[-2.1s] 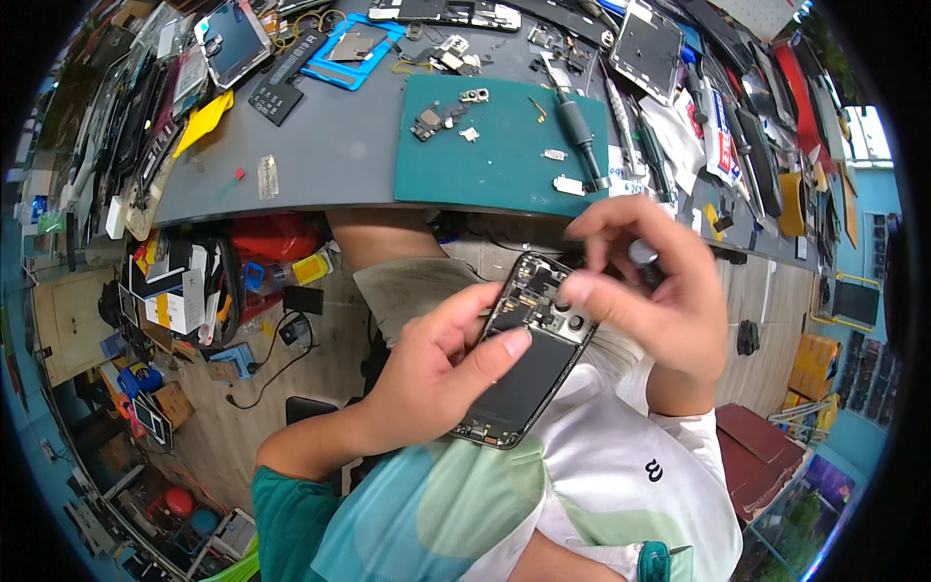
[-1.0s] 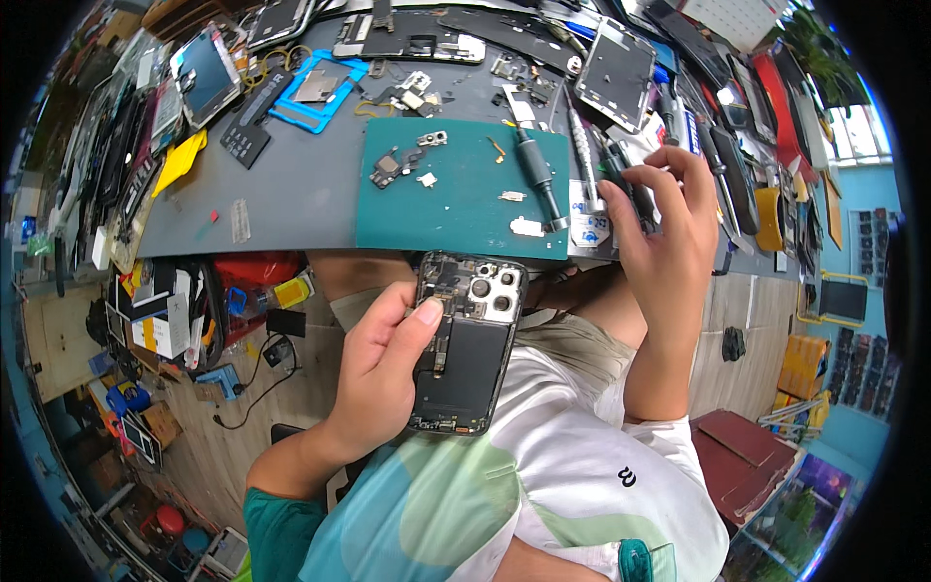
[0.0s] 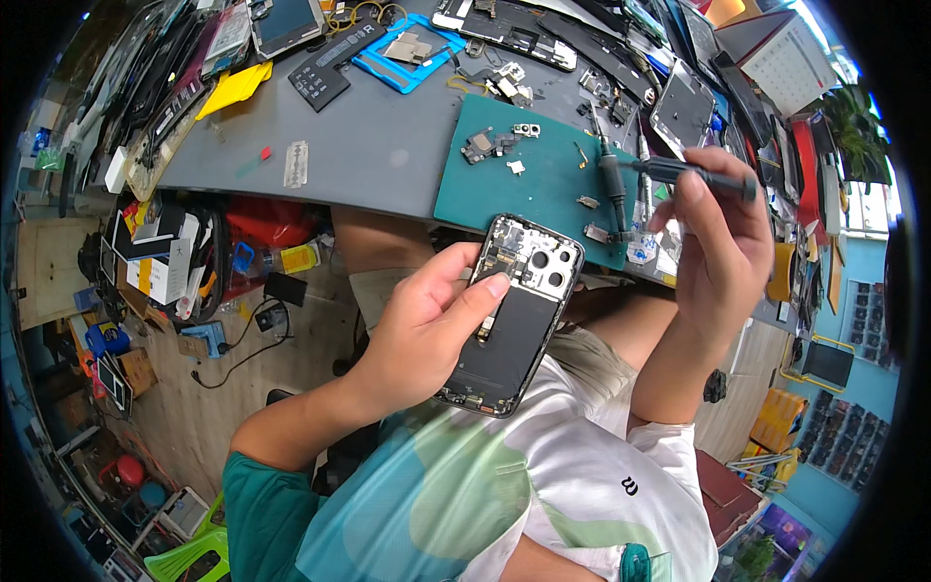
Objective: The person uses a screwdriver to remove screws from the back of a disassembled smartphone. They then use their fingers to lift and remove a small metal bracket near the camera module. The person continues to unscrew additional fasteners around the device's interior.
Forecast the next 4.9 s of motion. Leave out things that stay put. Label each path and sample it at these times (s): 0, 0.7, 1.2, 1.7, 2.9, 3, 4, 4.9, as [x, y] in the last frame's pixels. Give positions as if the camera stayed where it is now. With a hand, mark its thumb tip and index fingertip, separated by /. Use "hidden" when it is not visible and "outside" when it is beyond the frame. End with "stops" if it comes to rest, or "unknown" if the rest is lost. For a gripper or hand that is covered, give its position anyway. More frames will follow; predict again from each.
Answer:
dark precision screwdriver: [688, 175] [591, 132] [596, 136] [602, 140] [582, 194] [582, 194] [577, 191] [580, 207]
right hand: [691, 181]/[695, 151] [588, 120]/[582, 109] unknown

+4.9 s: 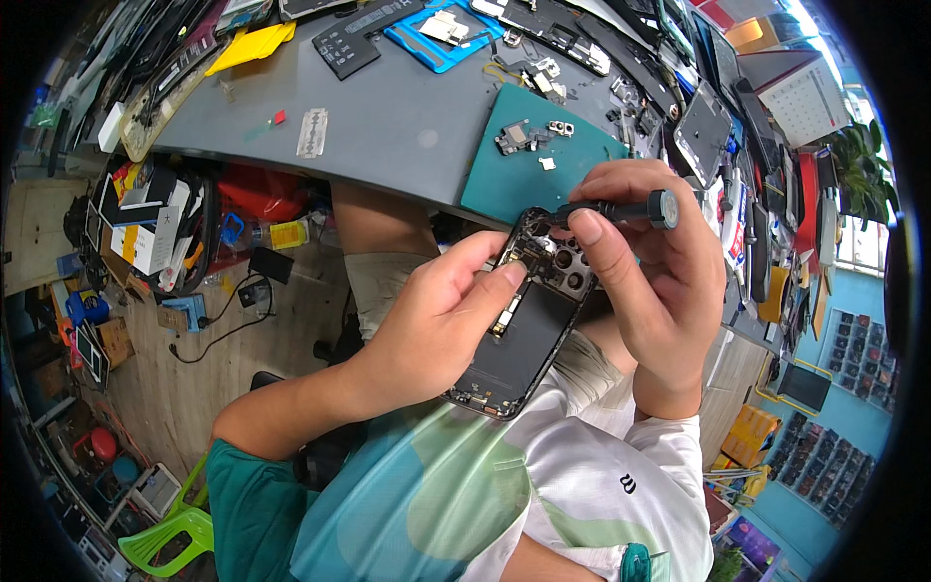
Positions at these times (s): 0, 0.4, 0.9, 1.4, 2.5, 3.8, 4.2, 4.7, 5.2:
opened smartphone chassis: [525, 316] [525, 316] [515, 383] [514, 307] [486, 325] [491, 313] stops
dark precision screwdriver: [611, 212] [619, 216] [630, 182] [622, 177] [627, 194] hidden [623, 188] [630, 194] [632, 214]
left hand: [518, 267]/[542, 248] [517, 269]/[540, 252] [521, 367]/[533, 328] [499, 300]/[521, 254] [483, 302]/[495, 275] [494, 275]/[511, 256] [497, 275]/[514, 257] [502, 269]/[521, 260] [509, 265]/[529, 259]
right hand: [584, 223]/[589, 190] [591, 225]/[606, 187] [616, 181]/[623, 159] [611, 178]/[617, 154] [615, 193]/[622, 168] unknown

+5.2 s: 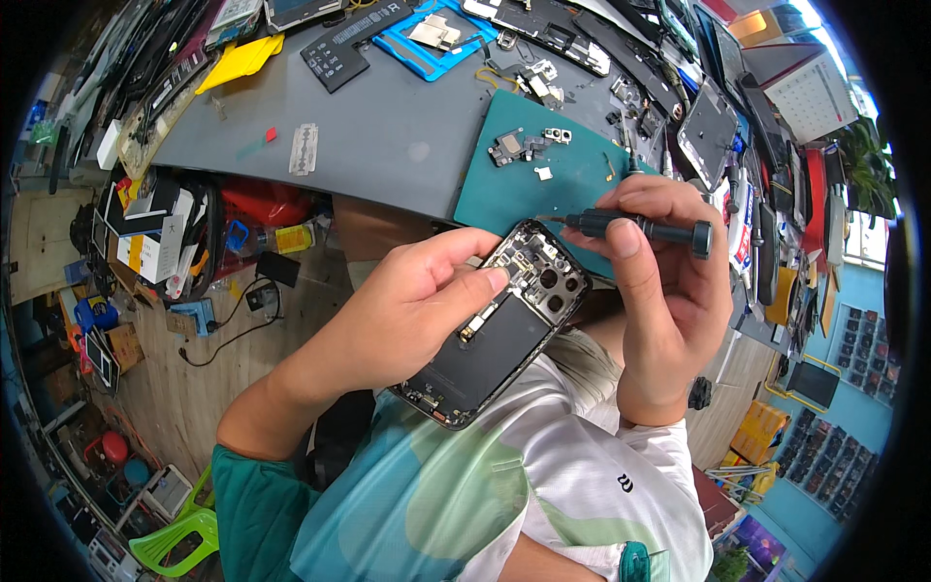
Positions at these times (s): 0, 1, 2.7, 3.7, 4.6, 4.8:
dark precision screwdriver: [630, 227] [612, 240] [607, 240] [598, 242] [586, 242] [584, 236]
right hand: [617, 234]/[628, 199] [592, 248]/[610, 213] [587, 248]/[608, 214] [559, 261]/[593, 201] [540, 268]/[567, 208] [543, 262]/[571, 203]

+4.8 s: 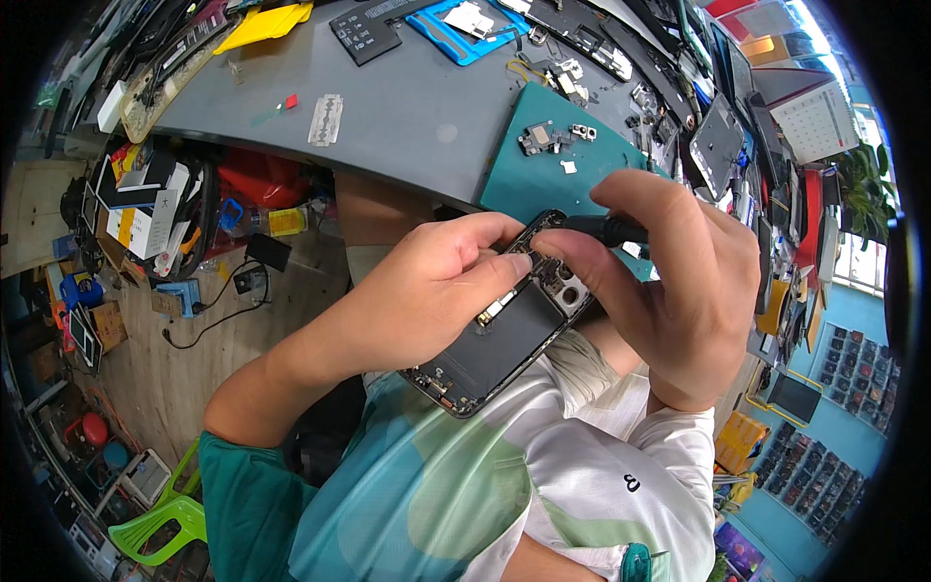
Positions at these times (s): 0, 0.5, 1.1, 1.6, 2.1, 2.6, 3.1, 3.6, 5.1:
opened smartphone chassis: [503, 316] [504, 315] [503, 315] [502, 313] [502, 314] [501, 315] [504, 311] [582, 294] [645, 332]
dark precision screwdriver: [611, 230] [614, 231] [617, 228] [616, 227] [616, 220] [614, 217] [653, 225] hidden hidden
left hand: [529, 266]/[548, 258] [527, 266]/[549, 261] [527, 262]/[549, 257] [526, 263]/[550, 257] [528, 263]/[552, 257] [526, 262]/[551, 255] [527, 258]/[551, 257] [559, 261]/[586, 203] [653, 332]/[661, 269]
right hand: [567, 253]/[603, 197] [570, 246]/[607, 200] [576, 245]/[610, 201] [565, 241]/[602, 193] [571, 238]/[604, 183] [572, 238]/[614, 184] [617, 237]/[654, 191] [691, 345]/[710, 308] [659, 352]/[670, 343]

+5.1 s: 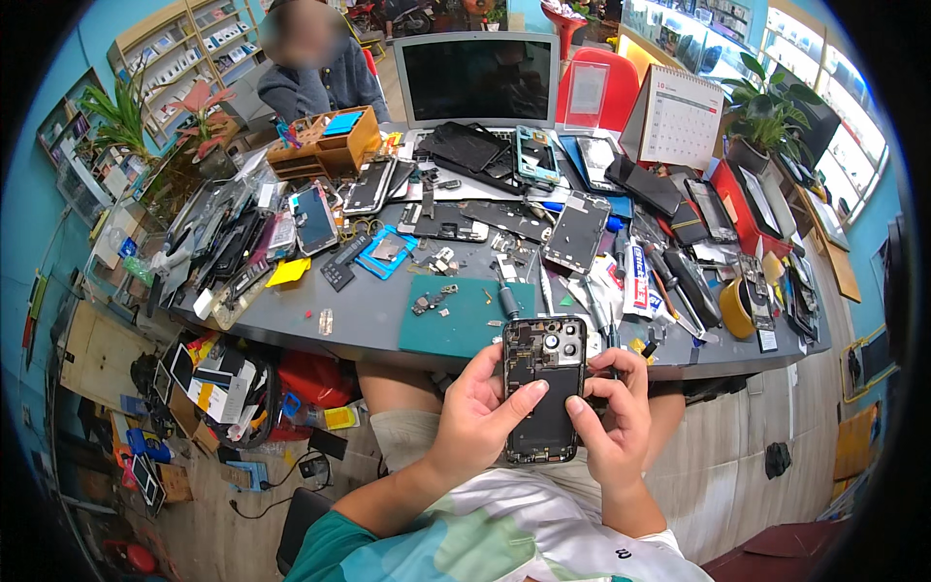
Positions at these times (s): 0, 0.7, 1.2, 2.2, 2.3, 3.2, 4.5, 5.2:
opened smartphone chassis: [543, 390] [510, 398] [500, 404] [478, 407] [477, 408] [491, 418] [485, 425] [465, 414]
left hand: [536, 385]/[532, 342] [502, 398]/[510, 370] [493, 403]/[502, 376] [466, 394]/[476, 373] [464, 394]/[475, 373] [471, 421]/[485, 391] [462, 427]/[480, 392] [446, 409]/[456, 372]
right hand: [572, 403]/[582, 392] [655, 301]/[652, 279] [644, 284]/[644, 268] [631, 313]/[636, 302] [620, 315]/[624, 306] [577, 330]/[578, 315] [494, 297]/[485, 280] [469, 289]/[468, 280]

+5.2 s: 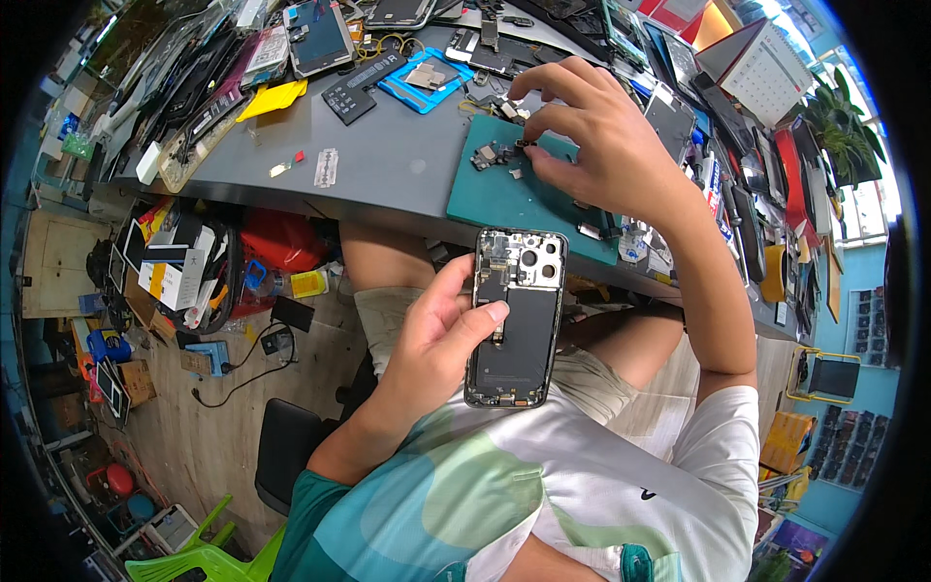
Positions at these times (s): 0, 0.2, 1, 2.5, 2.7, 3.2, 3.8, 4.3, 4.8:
opened smartphone chassis: [515, 317] [514, 317] [525, 335] [533, 339] [535, 340] [538, 341] [538, 344] stops
small front camera module: [525, 145] [526, 144] [545, 262] [555, 274] [557, 275] [562, 276] [560, 280] [567, 278] [571, 279]
left hand: [495, 309]/[503, 256] [496, 306]/[503, 255] [505, 288]/[518, 269] [518, 290]/[529, 283] [521, 288]/[531, 283] [525, 293]/[533, 285] [523, 302]/[533, 286] [528, 306]/[536, 290] [533, 303]/[539, 292]
right hand: [543, 151]/[545, 140] [548, 148]/[545, 136] [568, 272]/[573, 253] [578, 292]/[576, 265] [580, 294]/[577, 267] [595, 296]/[581, 271] [593, 312]/[565, 276] [597, 316]/[565, 282] [597, 323]/[565, 285]

